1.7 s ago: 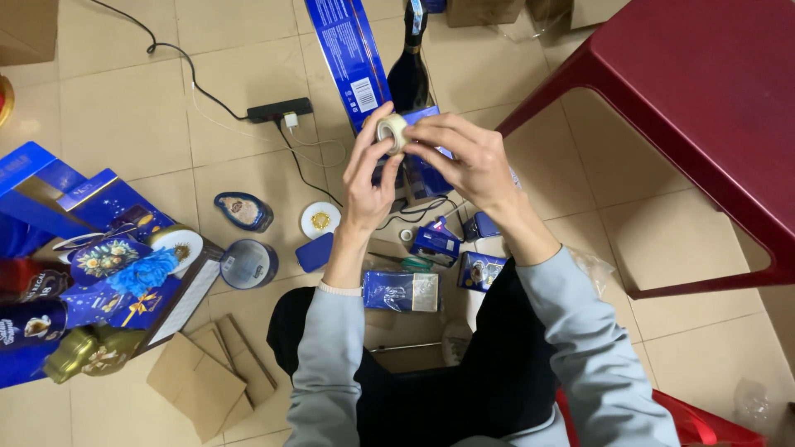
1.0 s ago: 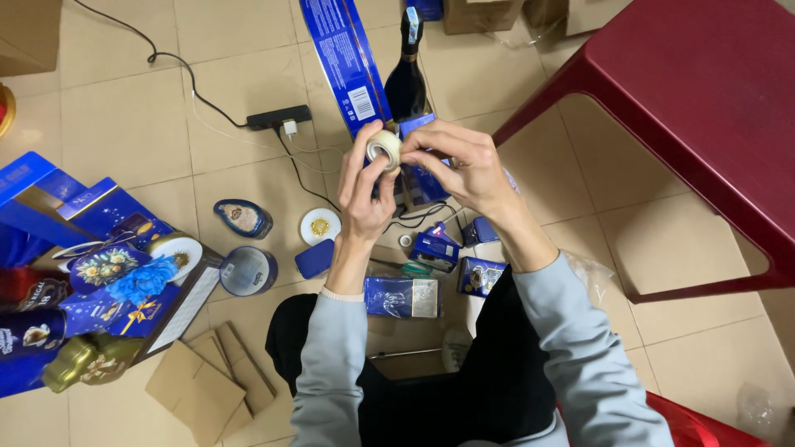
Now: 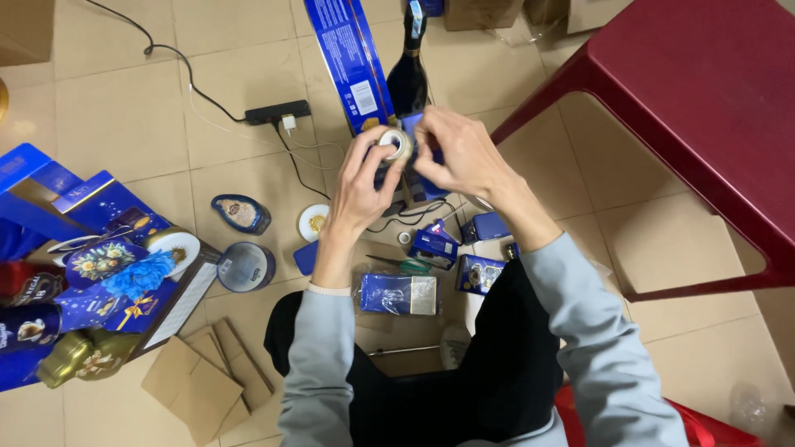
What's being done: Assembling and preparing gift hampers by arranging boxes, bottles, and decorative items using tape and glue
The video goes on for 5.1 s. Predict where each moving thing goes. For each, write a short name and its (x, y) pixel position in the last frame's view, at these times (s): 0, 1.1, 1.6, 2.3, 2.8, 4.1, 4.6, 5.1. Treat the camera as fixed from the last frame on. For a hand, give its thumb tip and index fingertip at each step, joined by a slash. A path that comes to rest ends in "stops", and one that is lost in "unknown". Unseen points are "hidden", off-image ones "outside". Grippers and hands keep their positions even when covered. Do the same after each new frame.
clear tape roll: (395, 145) (368, 133) (370, 140) (373, 187) (381, 193) hidden (378, 194) (380, 195)
left hand: (406, 158)/(397, 154) (392, 121)/(379, 135) (393, 124)/(381, 140) (380, 181)/(381, 192) (386, 185)/(391, 197) (396, 186)/(387, 189) (395, 188)/(388, 196) (388, 193)/(393, 195)
right hand: (415, 146)/(423, 140) (424, 119)/(435, 127) (418, 120)/(427, 101) (408, 123)/(410, 111) (402, 127)/(405, 116) (372, 204)/(384, 178) (394, 225)/(392, 229) (409, 271)/(419, 273)

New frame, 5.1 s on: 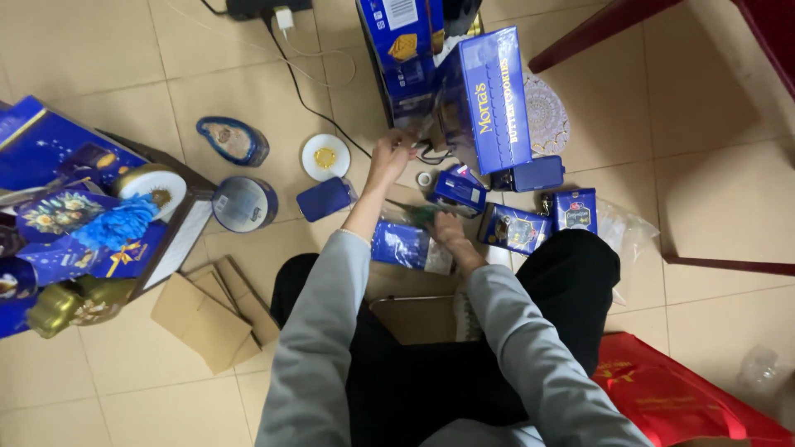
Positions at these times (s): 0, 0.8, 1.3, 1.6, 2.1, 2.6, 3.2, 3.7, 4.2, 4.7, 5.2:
clear tape roll: (400, 143) (399, 138) (401, 146) (400, 153) (360, 216) hidden hidden hidden hidden hidden hidden
green-handled scissors: (419, 214) (444, 213) (448, 198) (446, 199) (436, 230) (437, 241) stops
hamper tray with cookie boxes and dark bottle: (425, 72) (425, 72) (425, 72) (425, 72) (425, 72) (425, 72) (425, 72) (425, 72) (425, 72) (411, 74) (377, 48)
left hand: (409, 138)/(415, 140) (410, 129)/(405, 134) (411, 137)/(405, 140) (409, 149)/(405, 148) (396, 160)/(403, 148) (418, 142)/(418, 123) (416, 128)/(425, 86) (414, 137)/(431, 62) (420, 152)/(425, 117) (458, 164)/(417, 125) (392, 143)/(364, 120)
right hand: (425, 222)/(435, 224) (434, 217)/(446, 220) (436, 187)/(444, 203) (431, 191)/(445, 209) (430, 235)/(444, 238) (450, 189)/(448, 188) (537, 125)/(509, 102) (549, 91)/(492, 42) (495, 115)/(477, 104) (456, 163)/(450, 143) (397, 163)/(390, 127)

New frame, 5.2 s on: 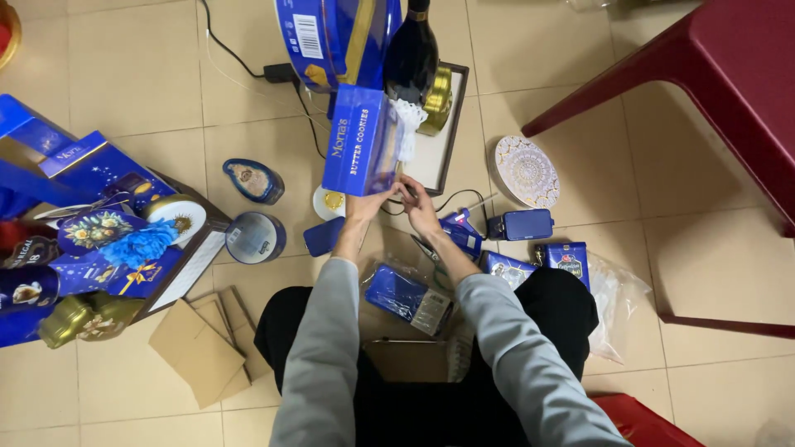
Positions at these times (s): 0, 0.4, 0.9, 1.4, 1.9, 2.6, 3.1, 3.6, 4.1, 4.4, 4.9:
hamper tray with cookie boxes and dark bottle: (397, 109) (389, 101) (403, 132) (407, 121) (409, 123) (384, 76) stops
blue cappuccino tin: (524, 225) (524, 225) (524, 225) (524, 225) (524, 225) (504, 206) (383, 183) (368, 170) (352, 132) stops
left hand: (405, 189)/(383, 168) (393, 198)/(371, 179) (379, 239)/(365, 218) (380, 240)/(368, 218) (391, 220)/(395, 221) (387, 234)/(390, 207) (393, 213)/(366, 175) (384, 199)/(363, 165) (371, 158)/(343, 124) (375, 159)/(339, 127) (378, 160)/(346, 134)
right hand: (408, 208)/(405, 176) (444, 188)/(436, 167) (426, 212)/(432, 196) (395, 211)/(403, 193) (414, 217)/(416, 204) (513, 222)/(509, 177) (408, 202)/(393, 151) (406, 192)/(396, 119) (396, 149)/(401, 72) (397, 152)/(402, 80) (407, 152)/(389, 92)

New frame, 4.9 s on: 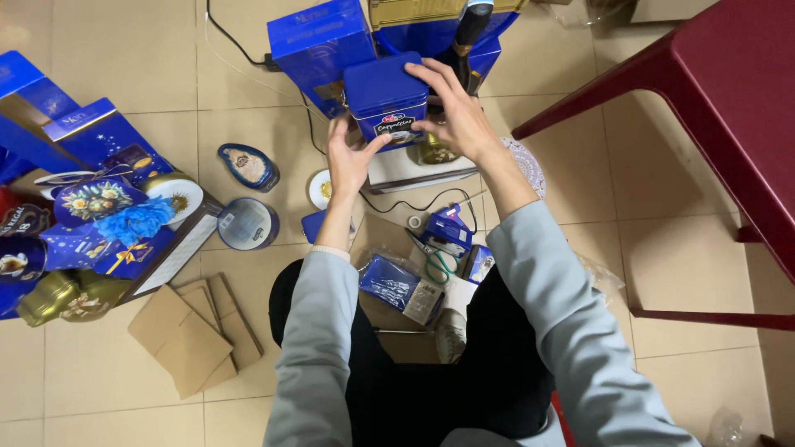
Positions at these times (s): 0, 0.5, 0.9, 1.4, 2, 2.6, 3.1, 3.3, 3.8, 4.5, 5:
blue cappuccino tin: (388, 99) (391, 104) (387, 99) (383, 101) (384, 102) (399, 193) (393, 242) (389, 248) (376, 263) (383, 211) (375, 194)
blue rectangular tin: (314, 226) (314, 226) (314, 226) (314, 226) (314, 226) (314, 226) (327, 223) (337, 221) (336, 222) (320, 215) (320, 215)
brown cardboard sheet: (383, 237) (383, 237) (383, 237) (383, 237) (383, 237) (383, 237) (383, 237) (383, 237) (383, 237) (383, 237) (352, 257)
left hand: (389, 139)/(359, 112) (391, 141)/(362, 116) (390, 139)/(360, 114) (384, 140)/(358, 113) (384, 139)/(357, 112) (384, 223)/(366, 189) (349, 253)/(352, 217) (333, 248)/(333, 215) (330, 229)/(332, 219) (357, 289)/(349, 279) (368, 268)/(371, 272)
right hand: (420, 131)/(410, 68) (419, 134)/(414, 70) (416, 130)/(414, 66) (413, 133)/(413, 77) (412, 134)/(416, 74) (417, 217)/(418, 168) (411, 258)/(407, 227) (410, 263)/(405, 236) (395, 284)/(388, 249) (395, 231)/(395, 192) (380, 240)/(374, 230)

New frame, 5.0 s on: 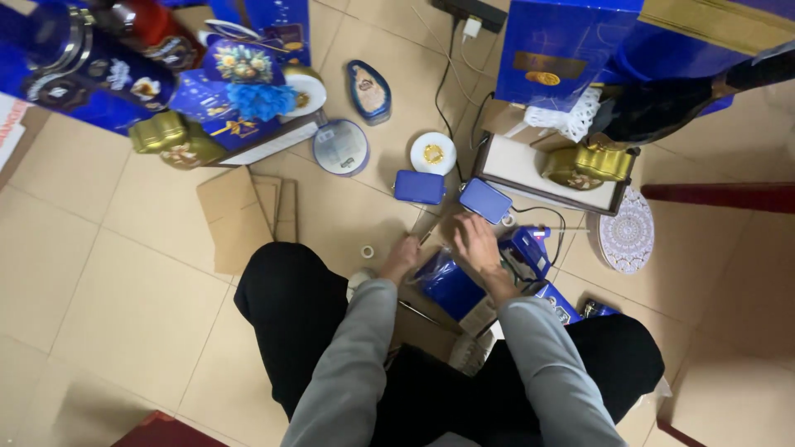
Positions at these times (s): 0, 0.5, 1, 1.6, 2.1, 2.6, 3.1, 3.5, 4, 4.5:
brown cardboard sheet: (429, 232) (324, 228) (143, 242) (9, 246) outside (122, 246) (182, 272) (309, 246) (403, 228) (508, 257)
gift hamper with blue flower: (199, 84) (199, 84) (199, 84) (220, 76) (260, 74) (233, 91) (248, 67) stops
left hand: (420, 246)/(419, 250) (344, 180)/(345, 170) (314, 198)/(321, 204) (270, 210)/(283, 215) (245, 214)/(256, 223) (266, 213)/(273, 220) (306, 207)/(319, 206) (366, 193)/(382, 178) (483, 212)/(477, 212) (525, 245)/(527, 250)
right hand: (455, 229)/(456, 217) (422, 161)/(425, 151) (307, 138)/(300, 121) (296, 125)/(297, 115) (320, 77)/(318, 74) (240, 166)/(240, 114) (308, 196)/(313, 187) (440, 208)/(437, 194) (480, 227)/(482, 219) (548, 272)/(552, 258)

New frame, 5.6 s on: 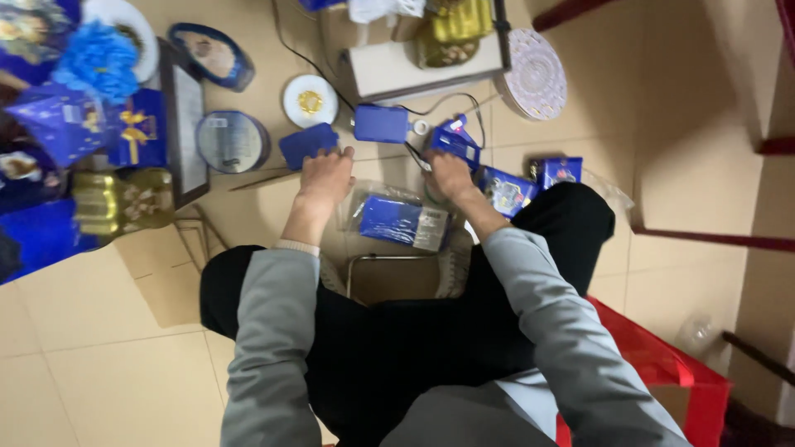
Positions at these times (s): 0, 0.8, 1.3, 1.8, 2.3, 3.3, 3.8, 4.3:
brown cardboard sheet: (280, 179) (296, 172) stops
small blue and white chocolate box: (456, 145) (442, 145) (453, 103) (396, 84) (437, 71) (454, 82) (456, 67) (439, 79)
gold tin: (453, 31) (453, 31) (461, 33) (464, 44) (541, 126) (525, 140) (516, 148) (516, 148)
left hand: (351, 177)/(346, 154) (411, 153)/(420, 113) (439, 119)/(424, 69) (387, 104)/(367, 57) (428, 95)/(411, 49) (441, 111)/(455, 54) (427, 93)/(413, 83) (410, 108)/(395, 91)
right hand: (427, 177)/(430, 161) (451, 171)/(456, 134) (488, 79)/(491, 46) (473, 73)/(485, 19) (552, 147)/(562, 110) (464, 114)/(463, 35) (468, 90)/(489, 33) (459, 97)/(473, 89)

